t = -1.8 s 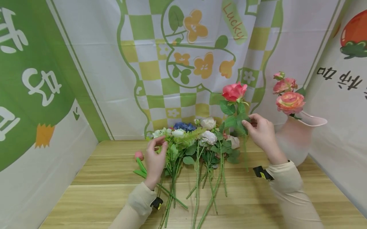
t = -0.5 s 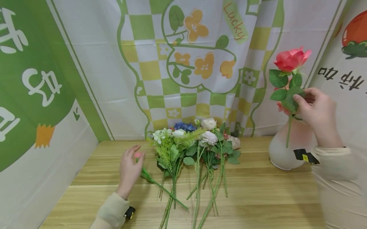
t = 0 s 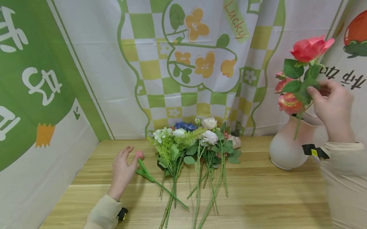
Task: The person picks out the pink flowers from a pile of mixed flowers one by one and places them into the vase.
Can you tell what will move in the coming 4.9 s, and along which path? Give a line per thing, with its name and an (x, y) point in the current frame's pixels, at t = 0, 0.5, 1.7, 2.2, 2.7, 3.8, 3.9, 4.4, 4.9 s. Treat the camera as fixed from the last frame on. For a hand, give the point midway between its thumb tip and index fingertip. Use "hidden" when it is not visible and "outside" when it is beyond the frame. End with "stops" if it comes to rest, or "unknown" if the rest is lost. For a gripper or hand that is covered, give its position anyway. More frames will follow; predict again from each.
deep pink rose: (306, 70) (322, 63) (330, 57) (319, 69) (316, 76) (314, 85) (312, 86) (310, 87) (313, 87)
left hand: (133, 150) (126, 153) (111, 157) (108, 158) stops
right hand: (306, 85) (321, 78) (326, 70) (318, 83) (314, 92) (307, 103) (306, 103) (302, 107) (303, 101)

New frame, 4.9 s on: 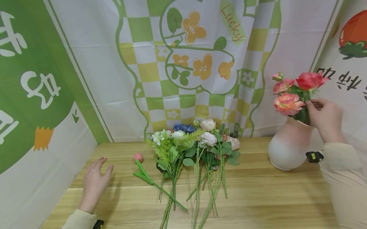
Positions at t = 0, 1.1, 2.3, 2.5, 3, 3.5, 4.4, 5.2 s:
deep pink rose: (309, 88) (306, 97) (310, 99) stops
left hand: (107, 160) (107, 161) (112, 158) (117, 158) (128, 158) (135, 161) (136, 164) (136, 164)
right hand: (300, 102) (299, 107) (315, 106) (319, 101) (297, 99) (273, 105) (246, 123) (240, 131)

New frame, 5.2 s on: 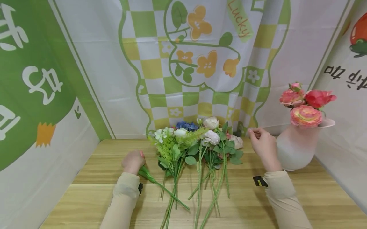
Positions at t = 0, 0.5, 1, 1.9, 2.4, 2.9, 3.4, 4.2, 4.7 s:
pink tulip: (150, 177) (150, 177) (151, 174) (143, 152) (142, 144) (148, 136) (165, 133) (191, 135) (195, 136)
left hand: (138, 162) (139, 160) (139, 154) (129, 131) (124, 125) (127, 120) (148, 118) (175, 121) (182, 122)
right hand: (244, 130) (244, 132) (245, 132) (239, 131) (231, 129) (222, 127) (213, 127) (198, 127) (193, 130)

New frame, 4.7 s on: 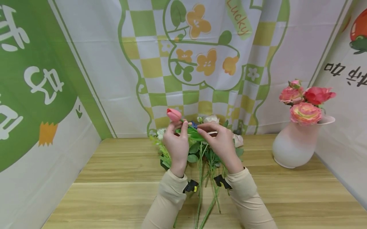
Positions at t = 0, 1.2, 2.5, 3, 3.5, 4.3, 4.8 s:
pink tulip: (195, 134) (201, 135) (214, 128) (222, 125) (228, 125) (247, 126) (263, 121)
left hand: (182, 120) (188, 123) (177, 125) (170, 130) (160, 136) (146, 141) (139, 145)
right hand: (192, 128) (194, 131) (207, 125) (215, 122) (220, 121) (239, 120) (255, 114)

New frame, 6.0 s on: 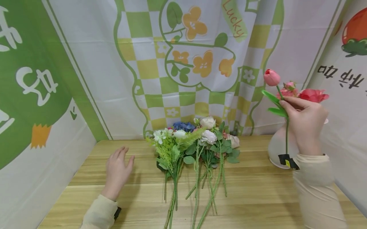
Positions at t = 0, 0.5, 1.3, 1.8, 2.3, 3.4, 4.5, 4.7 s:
pink tulip: (284, 107) (299, 100) (320, 88) (335, 76) (343, 68) hidden (335, 80) (333, 83)
left hand: (127, 152) (124, 154) (118, 157) (113, 157) (111, 158) (106, 159) stops
right hand: (274, 98) (289, 90) (311, 75) (327, 64) (335, 53) unknown

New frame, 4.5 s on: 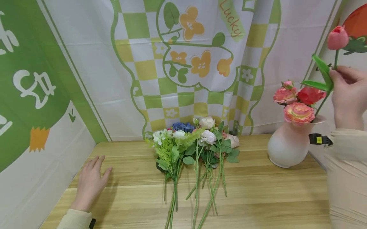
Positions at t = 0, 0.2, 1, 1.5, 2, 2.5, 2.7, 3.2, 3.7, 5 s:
pink tulip: (333, 78) (331, 81) (325, 91) (320, 96) (316, 99) (314, 100) (314, 100) (311, 100) stops
right hand: (324, 69) (323, 72) (318, 83) (312, 89) (309, 95) (307, 100) (306, 100) (305, 100) (303, 98) (304, 101)

